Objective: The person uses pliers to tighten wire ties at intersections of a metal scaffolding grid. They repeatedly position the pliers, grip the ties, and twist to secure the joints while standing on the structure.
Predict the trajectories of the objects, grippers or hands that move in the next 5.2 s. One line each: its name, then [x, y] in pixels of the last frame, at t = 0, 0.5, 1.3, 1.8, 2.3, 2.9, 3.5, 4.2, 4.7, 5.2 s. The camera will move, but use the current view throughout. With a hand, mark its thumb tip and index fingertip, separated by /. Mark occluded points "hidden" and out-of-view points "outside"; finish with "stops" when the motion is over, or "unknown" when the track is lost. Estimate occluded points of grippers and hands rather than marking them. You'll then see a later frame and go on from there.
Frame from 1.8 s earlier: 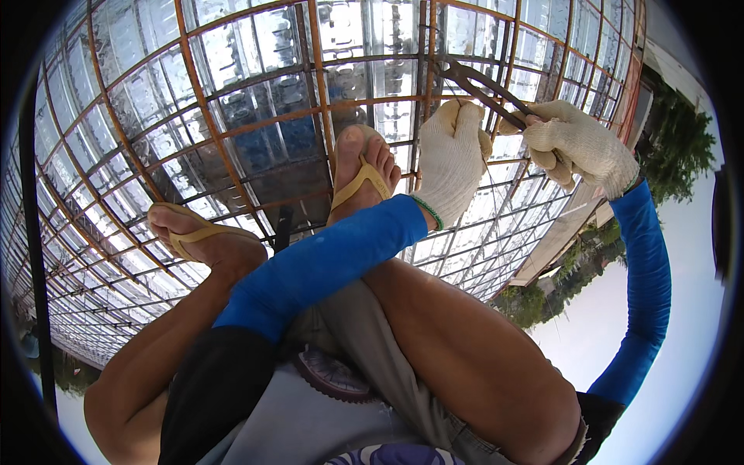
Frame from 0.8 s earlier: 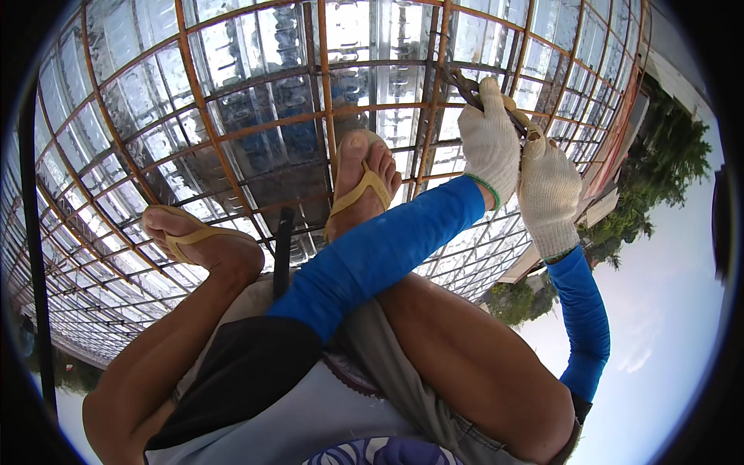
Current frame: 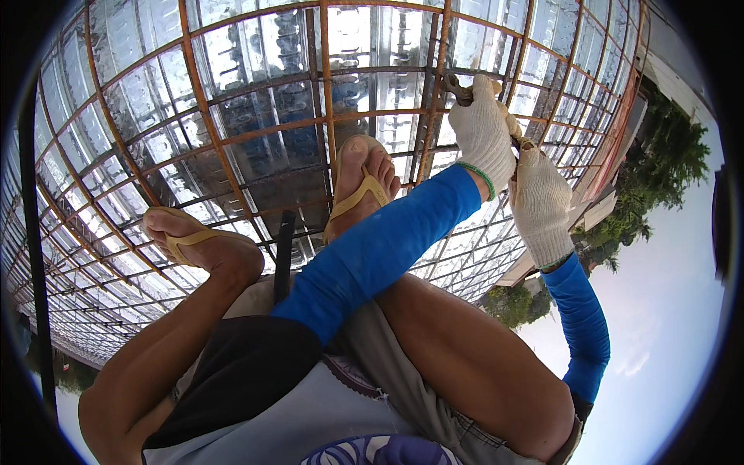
long-handled steel pliers: [488, 112] [486, 115] [482, 119] [482, 118] [481, 117] [478, 125] [479, 122] [492, 131] [441, 115] [411, 103]
left hand: [486, 78]/[496, 96] [481, 71]/[498, 96] [484, 83]/[492, 101] [488, 87]/[495, 101] [485, 83]/[493, 106] [487, 89]/[492, 104] [476, 81]/[487, 104] [511, 104]/[519, 119] [426, 70]/[458, 93] [405, 54]/[414, 76]
right hand: [511, 170]/[525, 148] [505, 170]/[513, 161] [504, 169]/[510, 168] [495, 171]/[510, 165] [508, 173]/[510, 166] [492, 176]/[497, 165] [492, 174]/[496, 165] [493, 209]/[486, 180] [505, 199]/[497, 181] [584, 222]/[582, 206]

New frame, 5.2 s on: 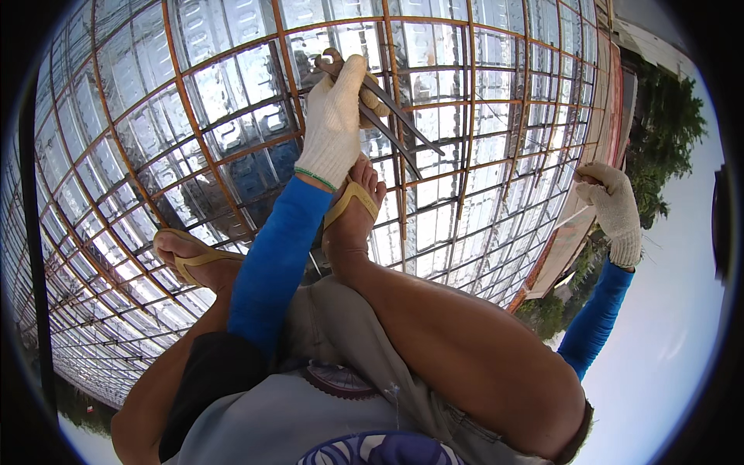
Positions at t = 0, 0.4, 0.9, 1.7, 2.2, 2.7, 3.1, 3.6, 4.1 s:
long-handled steel pliers: [370, 102] [395, 113] stops
thin tie wire: hidden [530, 152] [480, 103] [543, 167] [551, 150] [520, 141] [506, 59] [462, 126] [509, 85]
left hand: [356, 62]/[372, 81] [429, 80]/[411, 70] outside/[449, 6] [464, 59]/[488, 115] [436, 60]/[482, 85] [356, 13]/[399, 31] [349, 9]/[374, 30] [414, 64]/[435, 87] [452, 41]/[434, 44]
right hand: [580, 186]/[575, 170] [549, 173]/[543, 158] [509, 125]/[486, 103] [566, 200]/[569, 191] [587, 203]/[588, 179] [560, 184]/[556, 149] [573, 102]/[563, 54] [474, 179]/[472, 143] [532, 108]/[531, 92]

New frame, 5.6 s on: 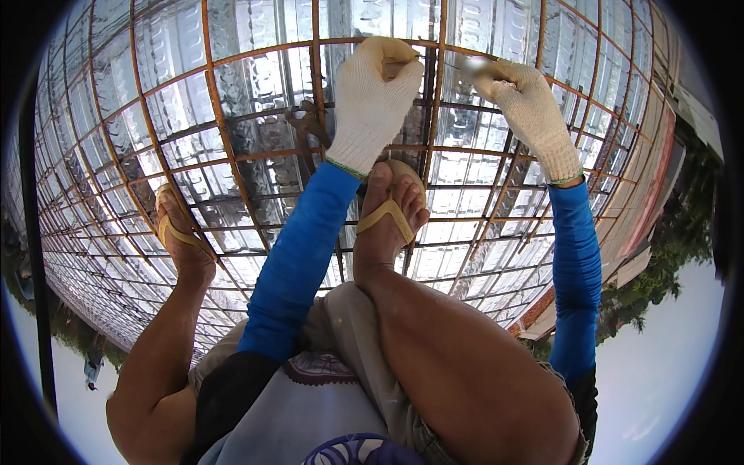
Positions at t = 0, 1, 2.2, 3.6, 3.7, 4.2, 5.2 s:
thin tie wire: [444, 64] [449, 64] [455, 67] [475, 49] [477, 46] [484, 52] hidden
left hand: [411, 61]/[409, 52] [438, 64]/[433, 50] [446, 64]/[445, 56] [451, 64]/[444, 53] [446, 64]/[441, 51] [458, 62]/[443, 51] [523, 54]/[535, 22]
right hand: [478, 82]/[482, 78] [464, 78]/[475, 72] [464, 90]/[472, 81] [445, 82]/[458, 59] [445, 80]/[455, 59] [463, 67]/[455, 52] [428, 75]/[446, 75]

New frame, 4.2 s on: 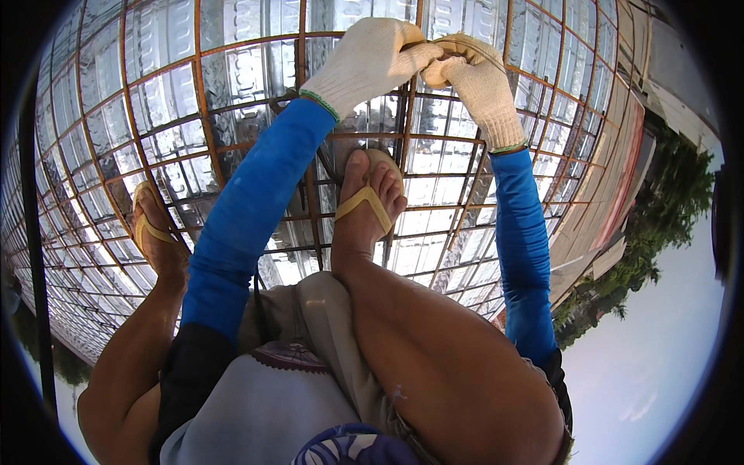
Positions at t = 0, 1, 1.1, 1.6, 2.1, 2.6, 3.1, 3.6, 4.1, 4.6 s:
long-handled steel pliers: [312, 160] [312, 160] [312, 160] [312, 160] [312, 160] [312, 160] [259, 125] [463, 94] [472, 92] [470, 85]
thin tie wire: [456, 43] hidden hidden [419, 44] [416, 42] [416, 43] [407, 43] stops
left hand: [431, 55]/[416, 46] [491, 46]/[502, 18] [497, 40]/[505, 14] [392, 4]/outside [297, 62]/[295, 51] [300, 130]/[273, 133] [291, 101]/[277, 111] [472, 94]/[468, 123] [481, 72]/[495, 104] [488, 66]/[501, 110]
right hand: [436, 59]/[428, 46] [402, 68]/[419, 69] [397, 69]/[415, 68] [445, 63]/[433, 51] [430, 63]/[432, 53] [422, 78]/[430, 57] [395, 124]/[404, 85] [497, 150]/[494, 125] [508, 126]/[503, 94] [511, 148]/[507, 101]

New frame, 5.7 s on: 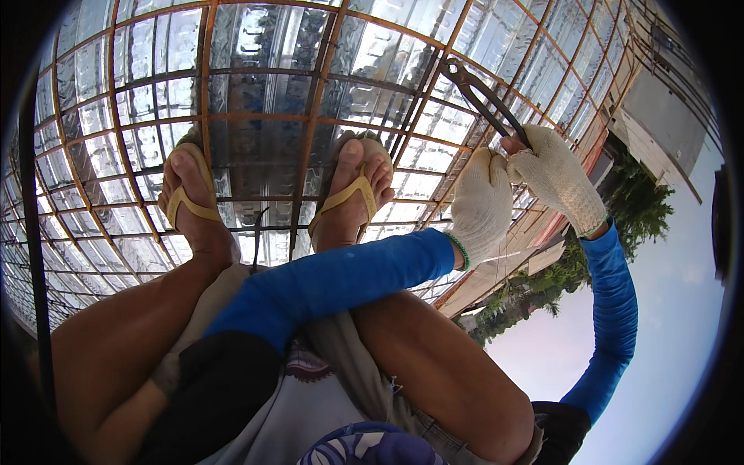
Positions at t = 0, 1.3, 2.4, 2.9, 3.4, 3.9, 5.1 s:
long-handled steel pliers: [481, 100] [484, 104] [489, 111] [485, 112] [486, 113] [489, 116] [483, 109]
left hand: [500, 159]/[501, 171] [492, 65]/[500, 88] [472, 65]/[489, 82] [481, 61]/[498, 82] [479, 65]/[489, 88] [486, 62]/[499, 92] [477, 60]/[488, 75]
right hand: [509, 152]/[515, 158] [525, 161]/[528, 156] [515, 160]/[513, 160] [496, 170]/[498, 174] [502, 158]/[519, 139] [499, 155]/[503, 170] [507, 153]/[519, 148]

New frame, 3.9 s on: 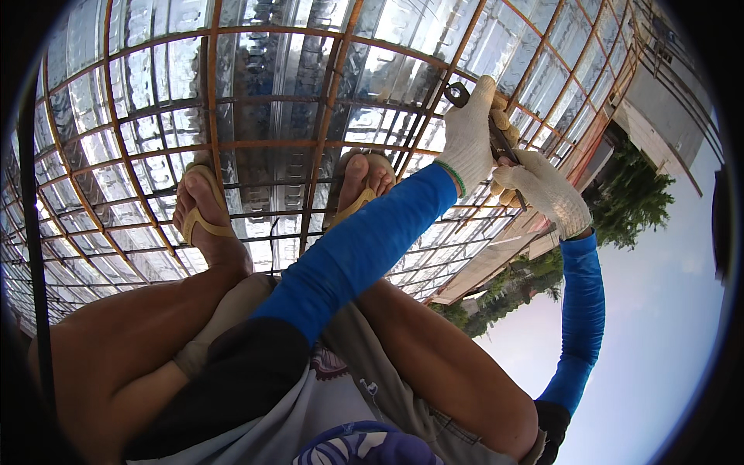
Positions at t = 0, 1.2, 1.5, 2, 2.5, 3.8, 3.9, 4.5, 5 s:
long-handled steel pliers: [488, 130] [483, 121] [480, 125] [480, 130] [476, 127] [472, 129] [473, 126] [473, 129] [479, 131]
left hand: [487, 78]/[499, 107] [478, 73]/[489, 89] [482, 87]/[491, 101] [484, 83]/[492, 104] [481, 87]/[486, 105] [479, 90]/[481, 103] [480, 91]/[483, 102] [492, 90]/[492, 108] [485, 87]/[489, 108]
right hand: [497, 169]/[501, 181] [505, 164]/[516, 158] [498, 186]/[498, 186] [485, 183]/[489, 180] [483, 164]/[491, 158] [475, 171]/[492, 150] [480, 174]/[491, 156] [468, 176]/[486, 163] [480, 175]/[487, 180]

